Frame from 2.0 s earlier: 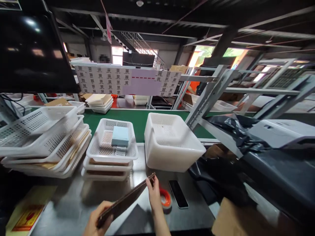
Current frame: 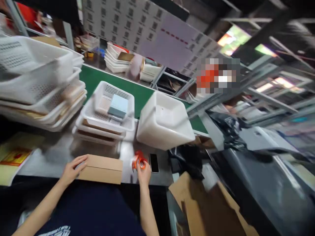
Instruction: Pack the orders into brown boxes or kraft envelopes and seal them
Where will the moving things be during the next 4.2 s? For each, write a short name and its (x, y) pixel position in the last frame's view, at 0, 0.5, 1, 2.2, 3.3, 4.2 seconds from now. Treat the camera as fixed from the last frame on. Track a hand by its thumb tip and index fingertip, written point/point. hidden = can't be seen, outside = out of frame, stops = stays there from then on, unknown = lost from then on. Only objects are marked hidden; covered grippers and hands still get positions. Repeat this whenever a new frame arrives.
small brown cardboard box: (100, 169) (106, 169) (97, 172) (97, 163) (100, 167) (106, 165)
orange tape dispenser: (140, 162) (139, 157) hidden (109, 169) (112, 166) (130, 170)
left hand: (88, 162)/(89, 157) (92, 160)/(93, 153) (94, 160)/(96, 153) (93, 157)/(95, 165) (92, 158)/(93, 159) (96, 169)/(98, 155)

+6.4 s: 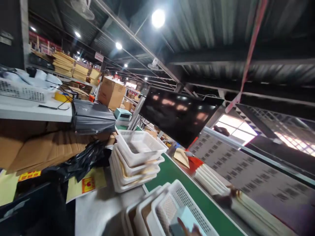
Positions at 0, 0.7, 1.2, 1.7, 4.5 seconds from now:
light blue product box: hidden outside (200, 233) outside hidden

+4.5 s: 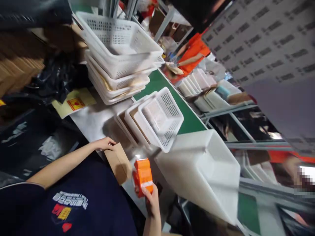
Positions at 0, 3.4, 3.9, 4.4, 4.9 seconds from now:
small brown cardboard box: (118, 163) (112, 149) (113, 146) (112, 149) (112, 153)
orange tape dispenser: (143, 177) (127, 184) (124, 172) (133, 182) (139, 179)
left hand: (115, 151)/(118, 149) (106, 161)/(116, 157) (111, 169)/(117, 173) (112, 166)/(130, 161) (114, 137)/(112, 131)
right hand: (139, 185)/(136, 183) (128, 189)/(129, 191) (121, 171)/(127, 176) (133, 182)/(132, 184) (161, 152)/(160, 148)

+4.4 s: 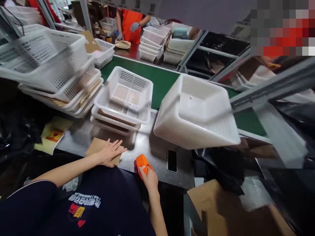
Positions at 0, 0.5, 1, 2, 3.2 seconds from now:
small brown cardboard box: (103, 151) (107, 154) (110, 155) (108, 149) (108, 149)
orange tape dispenser: (143, 165) (146, 159) stops
white shipping label: (131, 111) (131, 111) (129, 126) (121, 174) (123, 171)
left hand: (114, 164)/(127, 150) (100, 140)/(99, 136) (106, 154)/(109, 148) (115, 156)/(113, 154) (117, 158)/(112, 161)
right hand: (141, 165)/(143, 167) (138, 126)/(139, 123) (123, 120)/(122, 117) (111, 161)/(117, 163) (114, 160)/(114, 156)

